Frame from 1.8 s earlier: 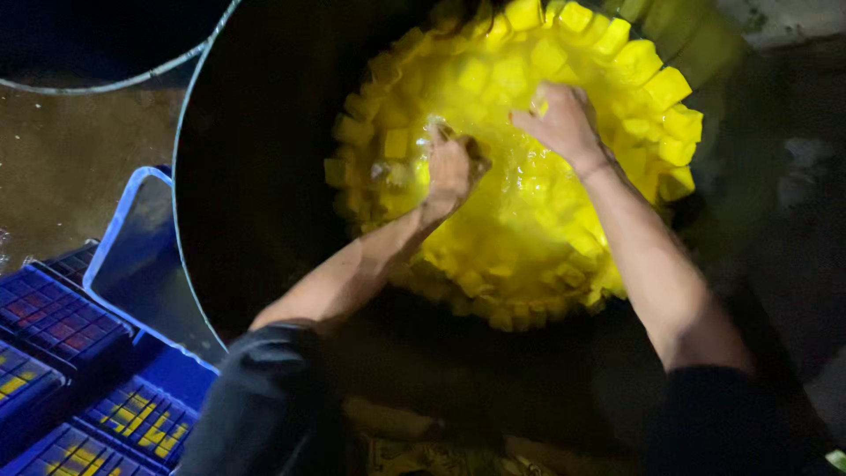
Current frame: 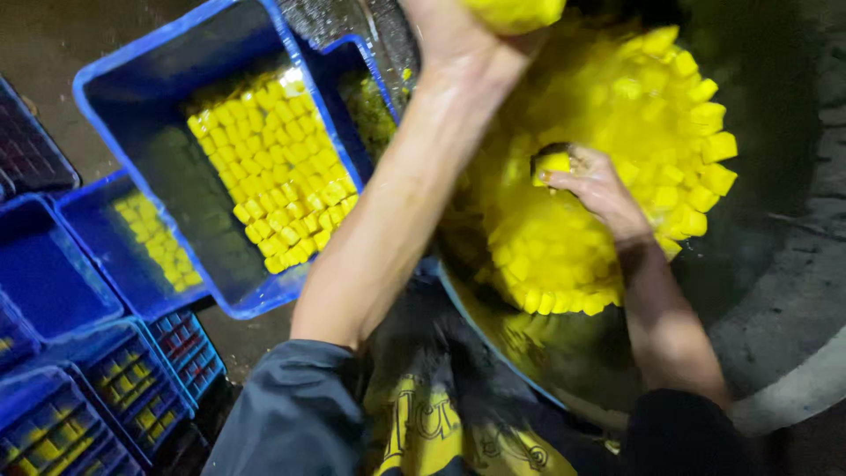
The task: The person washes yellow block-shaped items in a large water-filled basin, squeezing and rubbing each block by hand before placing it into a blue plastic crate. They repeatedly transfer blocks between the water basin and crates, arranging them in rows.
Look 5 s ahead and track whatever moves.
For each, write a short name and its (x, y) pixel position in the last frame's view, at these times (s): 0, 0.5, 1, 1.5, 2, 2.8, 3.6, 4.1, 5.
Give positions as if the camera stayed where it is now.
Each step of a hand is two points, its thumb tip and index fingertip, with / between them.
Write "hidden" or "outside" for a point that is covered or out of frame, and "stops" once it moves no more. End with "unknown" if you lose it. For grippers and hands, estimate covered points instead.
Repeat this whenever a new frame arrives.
handful of yellow blocks: hidden (334, 207) (331, 160) hidden hidden hidden hidden hidden hidden
broken yellow block: hidden hidden hidden hidden hidden hidden (553, 120) (364, 61) hidden
handful of yellow blocks: hidden hidden hidden hidden hidden hidden hidden (545, 117) (557, 147)
yellow block: hidden hidden hidden hidden hidden hidden (619, 115) (653, 37) (579, 163)
right hand: (548, 178)/(546, 159) (328, 251)/(318, 156) (309, 171)/(329, 142) (317, 195)/(320, 179) (566, 213)/(574, 200) (586, 122)/(594, 107) (580, 119)/(585, 78) (597, 53)/(628, 13) (564, 163)/(570, 153)

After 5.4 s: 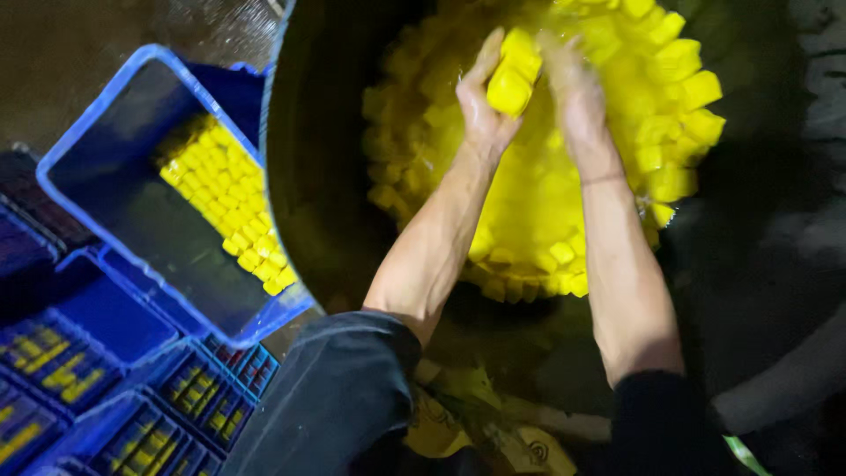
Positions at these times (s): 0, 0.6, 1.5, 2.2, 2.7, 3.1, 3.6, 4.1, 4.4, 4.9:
handful of yellow blocks: (514, 73) (326, 38) (238, 197) hidden hidden hidden hidden hidden hidden hidden
handful of yellow blocks: hidden hidden hidden hidden hidden hidden hidden (522, 119) (519, 136) (427, 125)
left hand: (498, 43)/(510, 18) (239, 11)/outside (269, 215)/(256, 204) (260, 190)/(224, 180) (544, 218)/(562, 193) (449, 220)/(443, 221) (481, 132)/(481, 126) (490, 110)/(502, 101) (514, 98)/(529, 91) unknown
right hand: (533, 68)/(536, 38) (415, 128)/(411, 94) (204, 224)/(222, 201) (223, 253)/(223, 227) (517, 220)/(520, 202) (483, 215)/(489, 204) (504, 119)/(518, 115) (507, 127)/(518, 106) (523, 131)/(532, 119) (518, 150)/(525, 149)

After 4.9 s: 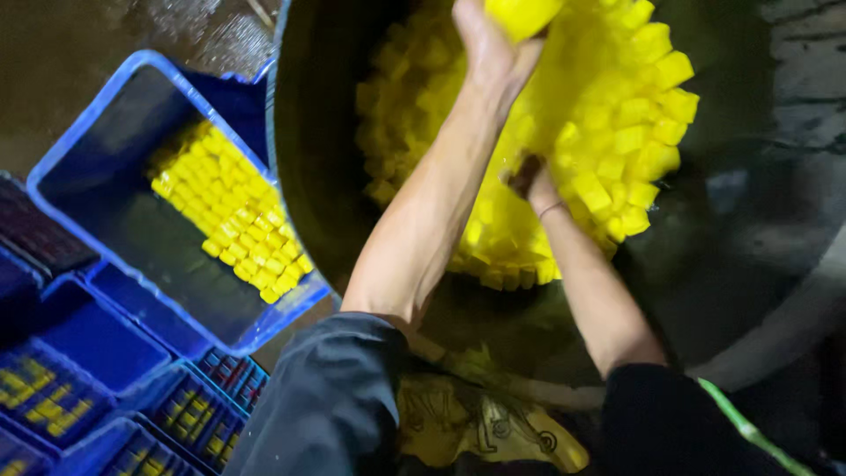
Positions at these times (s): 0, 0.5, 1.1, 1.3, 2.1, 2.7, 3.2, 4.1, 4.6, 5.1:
handful of yellow blocks: (427, 105) (258, 77) (292, 215) (280, 179) hidden hidden hidden hidden hidden hidden
handful of yellow blocks: hidden hidden hidden hidden hidden hidden hidden (528, 121) (449, 131) (365, 142)
right hand: (514, 137)/(520, 136) (445, 184)/(436, 160) (242, 241)/(241, 217) (244, 197)/(257, 182) (263, 284)/(254, 247) (507, 223)/(506, 212) (531, 113)/(543, 118) (527, 117)/(539, 101) (530, 161)/(538, 155) (497, 206)/(494, 179)

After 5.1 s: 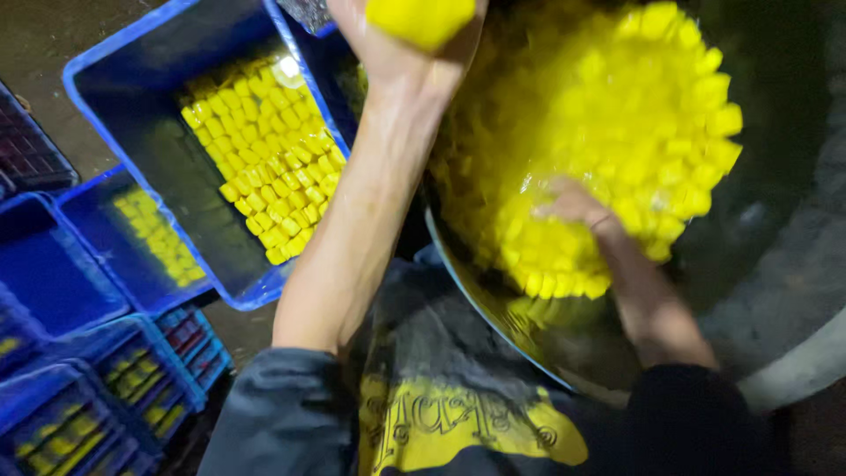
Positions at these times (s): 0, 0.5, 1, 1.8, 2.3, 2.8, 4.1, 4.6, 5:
handful of yellow blocks: (446, 112) (337, 93) (301, 179) hidden hidden hidden hidden hidden hidden
handful of yellow blocks: hidden hidden hidden hidden hidden hidden (574, 132) (509, 145) (447, 158)
right hand: (525, 212)/(527, 187) (448, 195)/(455, 136) (256, 186)/(249, 154) (236, 144)/(245, 132) (557, 222)/(566, 201) (524, 215)/(532, 206) (583, 131)/(594, 117) (565, 193)/(568, 179) (551, 190)/(542, 168)

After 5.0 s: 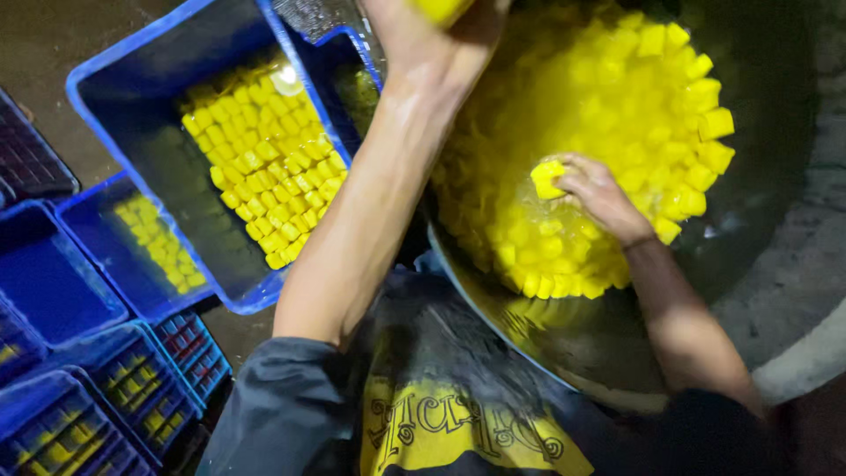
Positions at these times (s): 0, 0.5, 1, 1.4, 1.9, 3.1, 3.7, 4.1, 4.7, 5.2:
handful of yellow blocks: (449, 156) (351, 175) (314, 124) hidden hidden hidden hidden hidden hidden hidden
handful of yellow blocks: hidden hidden hidden hidden hidden hidden (570, 152) (595, 96) (472, 140) (339, 188)
right hand: (554, 188)/(544, 166) (329, 231)/(330, 124) (277, 135)/(290, 123) (277, 124)/(297, 109) (497, 242)/(512, 199) (581, 152)/(584, 146) (571, 159)/(576, 148) (594, 128)/(591, 131) (524, 155)/(523, 120) (294, 219)/(294, 137)

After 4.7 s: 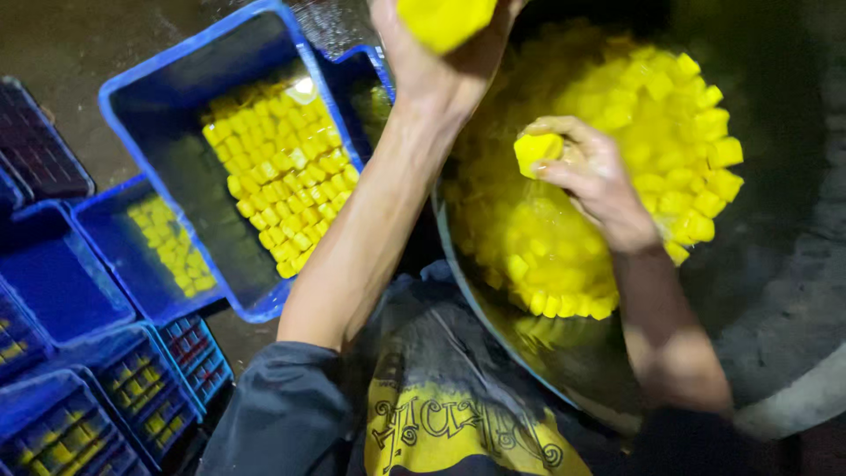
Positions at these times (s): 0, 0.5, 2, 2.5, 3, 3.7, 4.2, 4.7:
handful of yellow blocks: (479, 158) (349, 201) hidden hidden hidden hidden hidden hidden
handful of yellow blocks: hidden hidden hidden hidden hidden (581, 163) (620, 69) (461, 98)
right hand: (531, 175)/(531, 141) (304, 231)/(308, 152) (521, 268)/(524, 251) (541, 219)/(550, 195) (582, 150)/(597, 134) (587, 158)/(593, 149) (577, 131)/(582, 114) (528, 176)/(525, 141)

